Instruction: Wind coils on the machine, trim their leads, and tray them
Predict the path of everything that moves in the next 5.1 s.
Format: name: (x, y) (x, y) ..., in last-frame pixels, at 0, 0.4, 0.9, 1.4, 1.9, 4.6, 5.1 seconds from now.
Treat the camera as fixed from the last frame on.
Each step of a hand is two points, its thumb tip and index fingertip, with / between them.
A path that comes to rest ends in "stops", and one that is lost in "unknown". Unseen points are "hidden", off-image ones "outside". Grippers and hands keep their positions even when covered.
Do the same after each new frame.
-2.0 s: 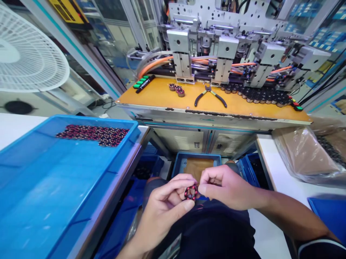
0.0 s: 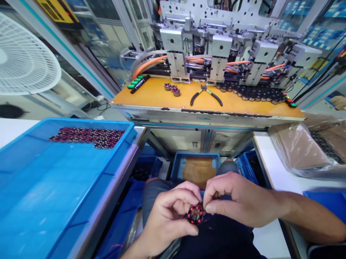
red wound stator coil: (196, 214) (190, 217) (190, 216) (195, 208) (196, 200) hidden hidden
left hand: (199, 239)/(197, 208) (195, 244)/(195, 213) (185, 246)/(195, 210) (201, 226)/(197, 196) (192, 210)/(193, 199) unknown
right hand: (205, 210)/(207, 220) (211, 220)/(212, 226) (203, 223)/(201, 218) (206, 207)/(203, 209) (208, 203)/(204, 209) unknown

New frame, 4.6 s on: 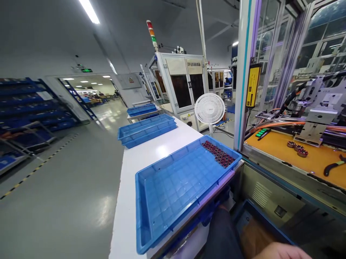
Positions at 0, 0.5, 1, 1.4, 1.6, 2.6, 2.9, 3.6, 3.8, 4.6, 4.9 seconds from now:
red wound stator coil: hidden hidden outside outside outside outside outside outside (314, 251) (305, 249) (301, 250)
black and green handled cutting pliers: (336, 165) (336, 165) (336, 165) (336, 165) (336, 165) (336, 165) (336, 165) (336, 165) (334, 165) outside outside

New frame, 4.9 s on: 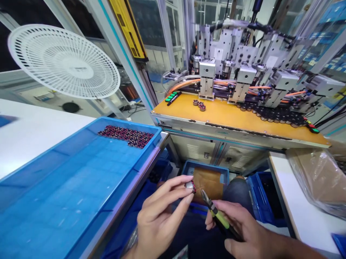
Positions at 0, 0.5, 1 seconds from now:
red wound stator coil: (190, 187) (191, 188) (193, 194)
black and green handled cutting pliers: (217, 214) (216, 212) (225, 209)
left hand: (186, 197)/(193, 193) (187, 198)/(195, 195) (186, 203)/(180, 201)
right hand: (227, 249)/(214, 204) (222, 243)/(205, 221) (229, 236)/(214, 203)

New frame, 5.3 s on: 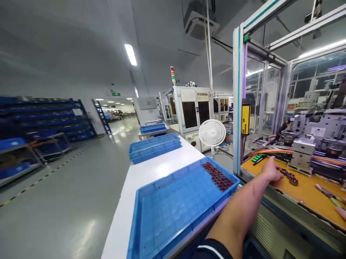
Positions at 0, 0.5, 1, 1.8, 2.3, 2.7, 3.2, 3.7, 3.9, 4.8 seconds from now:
copper wound stator coil: (283, 171) (257, 165) (248, 214) outside outside outside outside outside outside outside
black and green handled cutting pliers: hidden hidden (330, 197) (338, 207) stops
left hand: (283, 165)/(278, 161) (260, 160)/(256, 157) (255, 223)/(244, 198) outside/(266, 251) outside outside/(265, 246) outside outside outside outside

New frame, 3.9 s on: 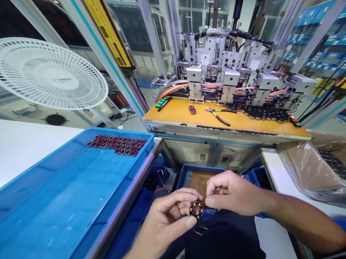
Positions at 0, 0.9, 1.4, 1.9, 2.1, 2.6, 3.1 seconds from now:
copper wound stator coil: (196, 209) (199, 213) (197, 217) (195, 221) (196, 221) (200, 217) (203, 211)
left hand: (193, 221)/(196, 201) (201, 222)/(201, 203) (197, 235)/(200, 206) (197, 243)/(199, 215) (194, 245)/(201, 215) (199, 237)/(204, 212) (202, 225)/(206, 206)
right hand: (206, 208)/(213, 208) (204, 208)/(205, 209) (204, 209)/(206, 219) (214, 227)/(216, 234) (216, 214)/(210, 212) (210, 221)/(208, 218) (212, 207)/(210, 213)

